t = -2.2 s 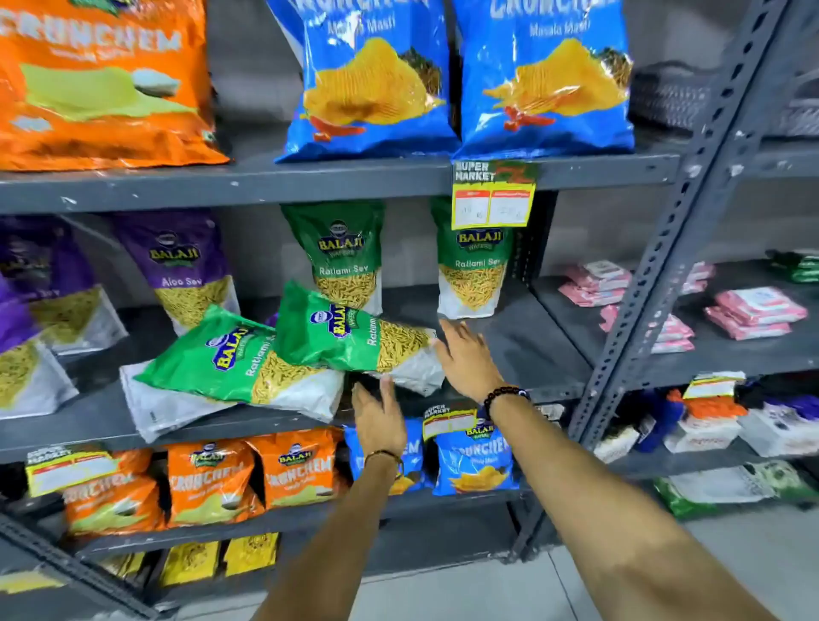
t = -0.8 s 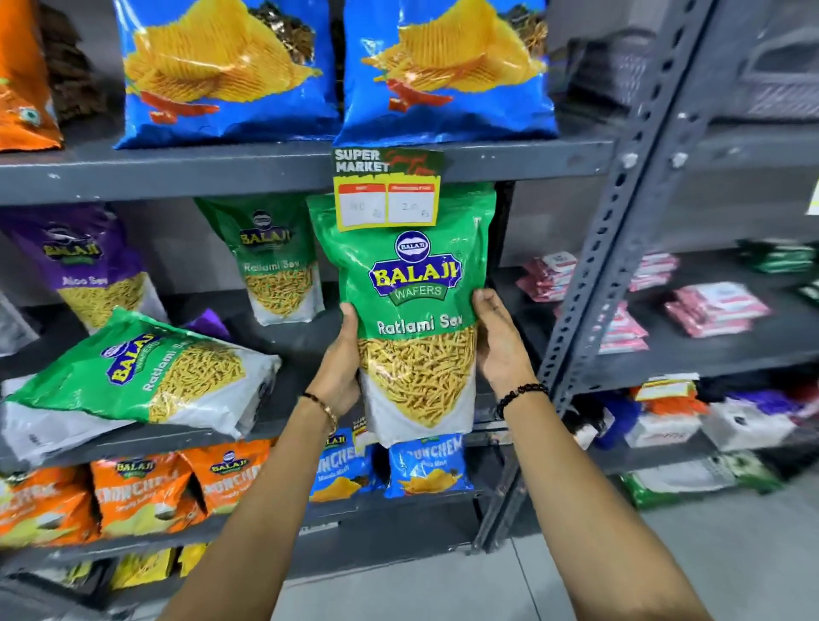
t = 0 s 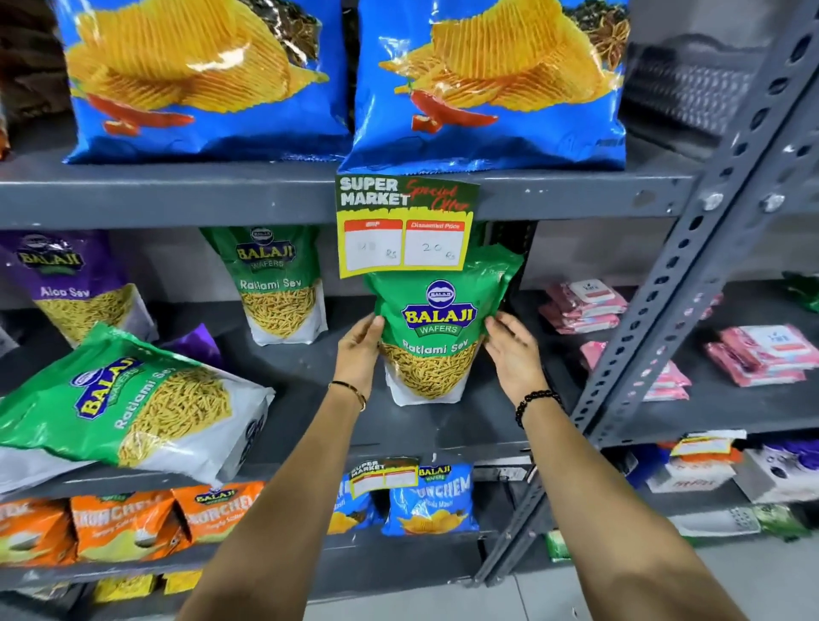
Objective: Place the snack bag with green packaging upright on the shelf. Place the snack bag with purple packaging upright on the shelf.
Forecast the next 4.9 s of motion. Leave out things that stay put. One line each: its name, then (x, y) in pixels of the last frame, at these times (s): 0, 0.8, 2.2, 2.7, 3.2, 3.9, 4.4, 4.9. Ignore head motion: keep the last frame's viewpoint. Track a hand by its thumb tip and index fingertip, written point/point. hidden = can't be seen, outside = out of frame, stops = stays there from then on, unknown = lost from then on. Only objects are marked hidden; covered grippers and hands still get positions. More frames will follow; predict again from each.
green Balaji Ratlami Sev bag: (134, 407) (139, 409) (205, 362) (269, 335) (279, 326) (289, 326) stops
purple Balaji Aloo Sev bag: (64, 451) (64, 451) (64, 451) (64, 451) (64, 451) (41, 420) (78, 410) outside
left hand: (383, 323)/(392, 319) (114, 453)/(124, 477) (90, 330)/(151, 339) (200, 321)/(233, 321) (212, 318)/(241, 322) (11, 358)/(27, 378) (46, 380)/(65, 399) outside
right hand: (485, 323)/(485, 314) (232, 391)/(253, 388) (292, 366)/(271, 363) (321, 353)/(317, 342) (330, 348)/(343, 337) (163, 416)/(142, 429) (155, 408)/(152, 400) (92, 346)/(70, 338)

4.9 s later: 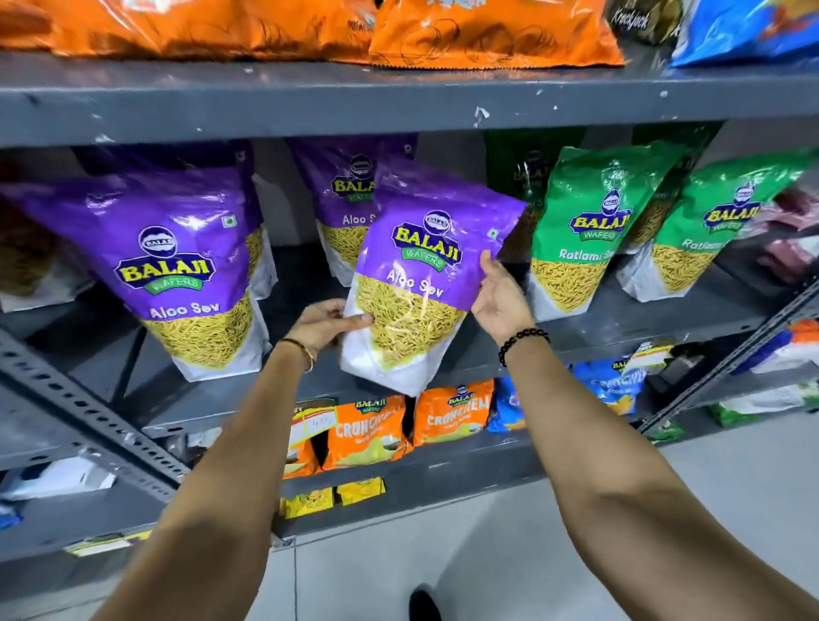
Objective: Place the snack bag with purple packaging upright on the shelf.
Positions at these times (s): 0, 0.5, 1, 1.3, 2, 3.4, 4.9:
purple Balaji Aloo Sev bag: (420, 279) (392, 260) (376, 264) stops
purple Balaji Aloo Sev bag: (173, 278) (173, 278) (173, 278) (173, 278) (173, 278) (195, 281) (289, 310)
left hand: (368, 323)/(367, 315) (349, 323)/(339, 307) (343, 326)/(340, 307) (362, 348)/(351, 323) (367, 346)/(346, 324) (149, 353)/(189, 357) (493, 341)/(478, 325)
right hand: (478, 252)/(470, 245) (456, 213)/(448, 203) (431, 235)/(430, 234) (401, 340)/(395, 309) (396, 342)/(403, 308) (244, 355)/(272, 336) (563, 328)/(587, 320)

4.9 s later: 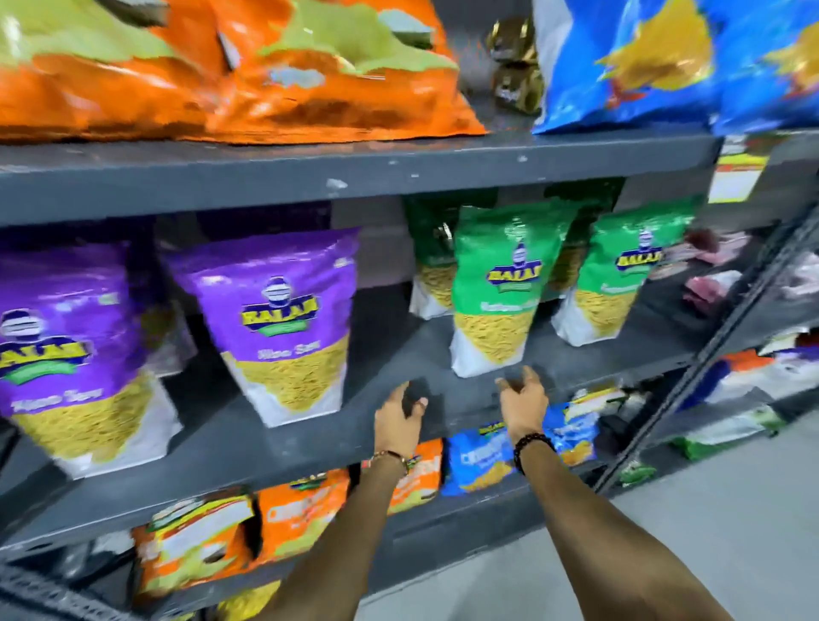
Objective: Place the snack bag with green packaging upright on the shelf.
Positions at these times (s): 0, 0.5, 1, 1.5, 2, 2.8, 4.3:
green Balaji Ratlami Sev bag: (505, 288) (500, 290) (482, 284) stops
left hand: (423, 402)/(409, 385) (486, 371)/(457, 356) (469, 365)/(443, 347) (470, 367)/(442, 354) (471, 367)/(444, 354) (591, 367)/(557, 347) (596, 332)/(562, 324)
right hand: (497, 381)/(521, 370) (511, 363)/(511, 345) (491, 362)/(495, 346) (494, 364)/(501, 348) (494, 365)/(499, 351) (618, 350)/(624, 335) (614, 333)/(607, 310)

